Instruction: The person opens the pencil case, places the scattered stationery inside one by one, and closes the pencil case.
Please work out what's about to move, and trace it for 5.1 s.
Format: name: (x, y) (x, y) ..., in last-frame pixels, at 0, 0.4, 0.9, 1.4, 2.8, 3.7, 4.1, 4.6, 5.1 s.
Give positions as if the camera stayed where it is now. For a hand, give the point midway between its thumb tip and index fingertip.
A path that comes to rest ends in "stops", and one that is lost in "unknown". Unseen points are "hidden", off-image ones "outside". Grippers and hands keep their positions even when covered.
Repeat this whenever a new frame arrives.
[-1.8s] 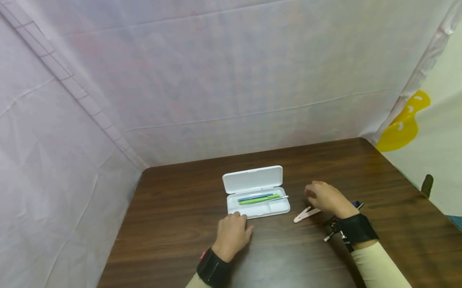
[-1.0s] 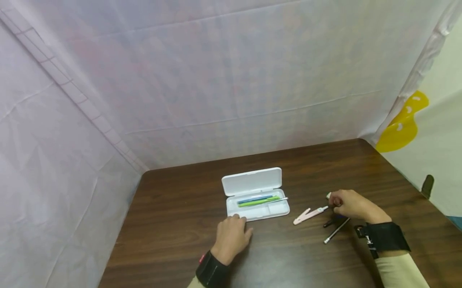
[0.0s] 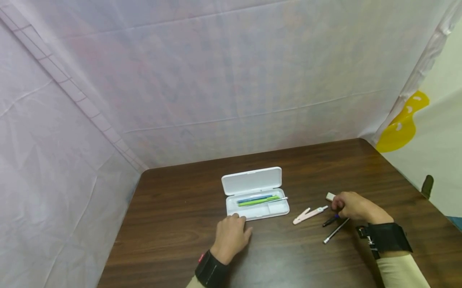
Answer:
blue and black pen: (336, 217) (336, 216) (331, 215) (329, 212) (326, 207) (318, 202) (313, 200) (306, 197) (297, 196)
right hand: (335, 213) (337, 214) (333, 214) (331, 212) (327, 208) (319, 204) (314, 202) (306, 199) (299, 198)

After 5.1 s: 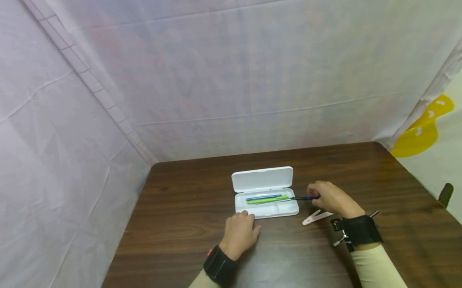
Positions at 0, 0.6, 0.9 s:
blue and black pen: (308, 198) (301, 195) (297, 194)
right hand: (309, 199) (303, 197) (299, 195)

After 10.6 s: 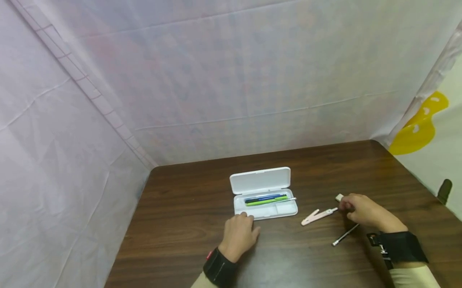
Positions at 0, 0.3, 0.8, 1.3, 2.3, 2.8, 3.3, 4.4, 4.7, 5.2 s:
black pencil with white eraser tip: (352, 230) (352, 230) (350, 226) (348, 225) (347, 224) (346, 223) (343, 218) (331, 208) (328, 205) (322, 200)

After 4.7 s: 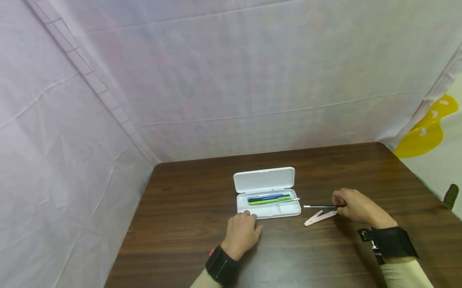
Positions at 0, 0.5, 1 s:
black pencil with white eraser tip: (331, 206) (325, 201) (317, 196)
right hand: (335, 207) (328, 203) (319, 197)

